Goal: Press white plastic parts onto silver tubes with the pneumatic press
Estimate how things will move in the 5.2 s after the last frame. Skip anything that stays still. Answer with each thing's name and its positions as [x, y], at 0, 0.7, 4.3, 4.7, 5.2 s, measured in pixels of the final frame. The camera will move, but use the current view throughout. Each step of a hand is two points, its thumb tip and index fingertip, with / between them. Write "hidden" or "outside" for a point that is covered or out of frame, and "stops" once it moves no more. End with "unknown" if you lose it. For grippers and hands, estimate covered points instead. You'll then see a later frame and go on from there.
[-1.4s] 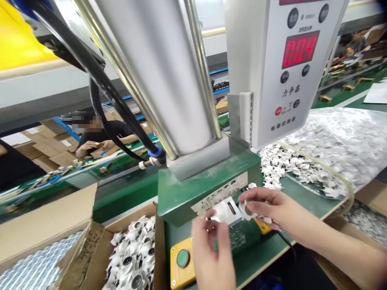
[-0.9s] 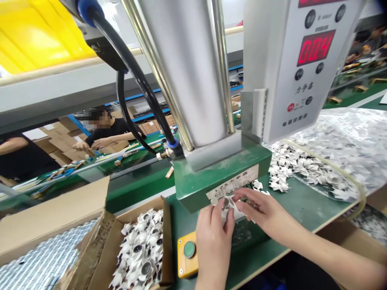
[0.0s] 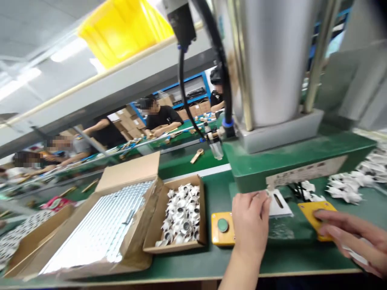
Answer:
stack of short silver tubes: hidden hidden [114, 200] [102, 201] [250, 229]
left hand: [265, 202]/[267, 197] [218, 230]/[217, 220] [119, 194]/[116, 194] [98, 188]/[109, 186] [240, 206]/[251, 209]

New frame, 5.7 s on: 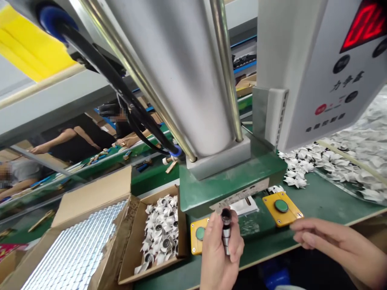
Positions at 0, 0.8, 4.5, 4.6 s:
stack of short silver tubes: [227, 231] [237, 211] [223, 223] [227, 221]
left hand: [220, 212]/[228, 214] [241, 194]/[230, 200] [224, 199]/[226, 209] [228, 199]/[225, 208]
right hand: [303, 233]/[291, 225] [301, 184]/[293, 181] unknown

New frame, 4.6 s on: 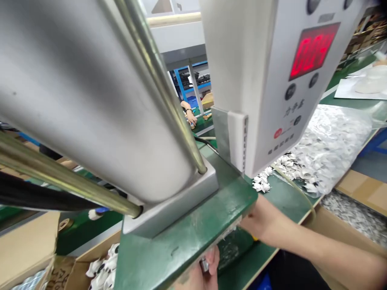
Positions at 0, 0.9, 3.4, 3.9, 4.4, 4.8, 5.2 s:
stack of short silver tubes: [204, 264] [186, 283] hidden hidden hidden hidden hidden
white plastic fan-shaped part: hidden hidden hidden hidden [268, 187] [275, 192] hidden
left hand: [204, 231]/[201, 244] [184, 248]/[184, 266] unknown

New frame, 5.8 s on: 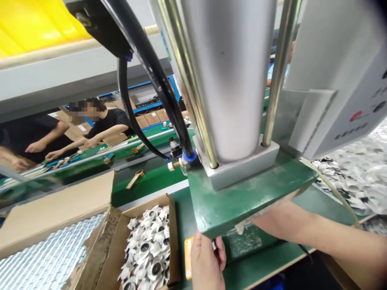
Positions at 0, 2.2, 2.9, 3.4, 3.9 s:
stack of short silver tubes: hidden hidden [217, 276] [207, 274] [198, 272]
right hand: [258, 200]/[236, 202] [287, 222]/[281, 214] [241, 209]/[240, 215] [154, 256]/[159, 256] [233, 275]/[227, 279]

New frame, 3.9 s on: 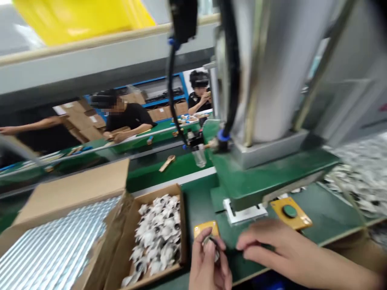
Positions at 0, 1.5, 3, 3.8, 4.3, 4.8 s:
stack of short silver tubes: [212, 249] [245, 227] hidden hidden hidden hidden
white plastic fan-shaped part: hidden hidden hidden hidden [294, 181] [292, 194]
left hand: [215, 237]/[213, 228] [244, 206]/[246, 208] unknown
right hand: [249, 252]/[242, 255] [297, 194]/[285, 187] [296, 218]/[286, 207] [261, 204]/[251, 202] [299, 183]/[298, 188] [294, 193]/[293, 193]

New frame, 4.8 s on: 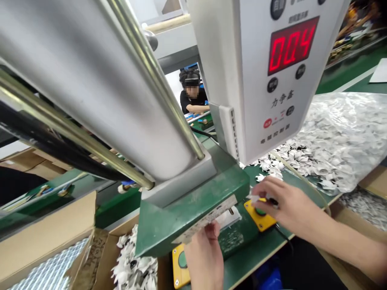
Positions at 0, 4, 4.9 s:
translucent yellowish air hose: [316, 192] hidden [325, 159]
right hand: [254, 198]/[255, 197] [278, 195]/[272, 186] unknown

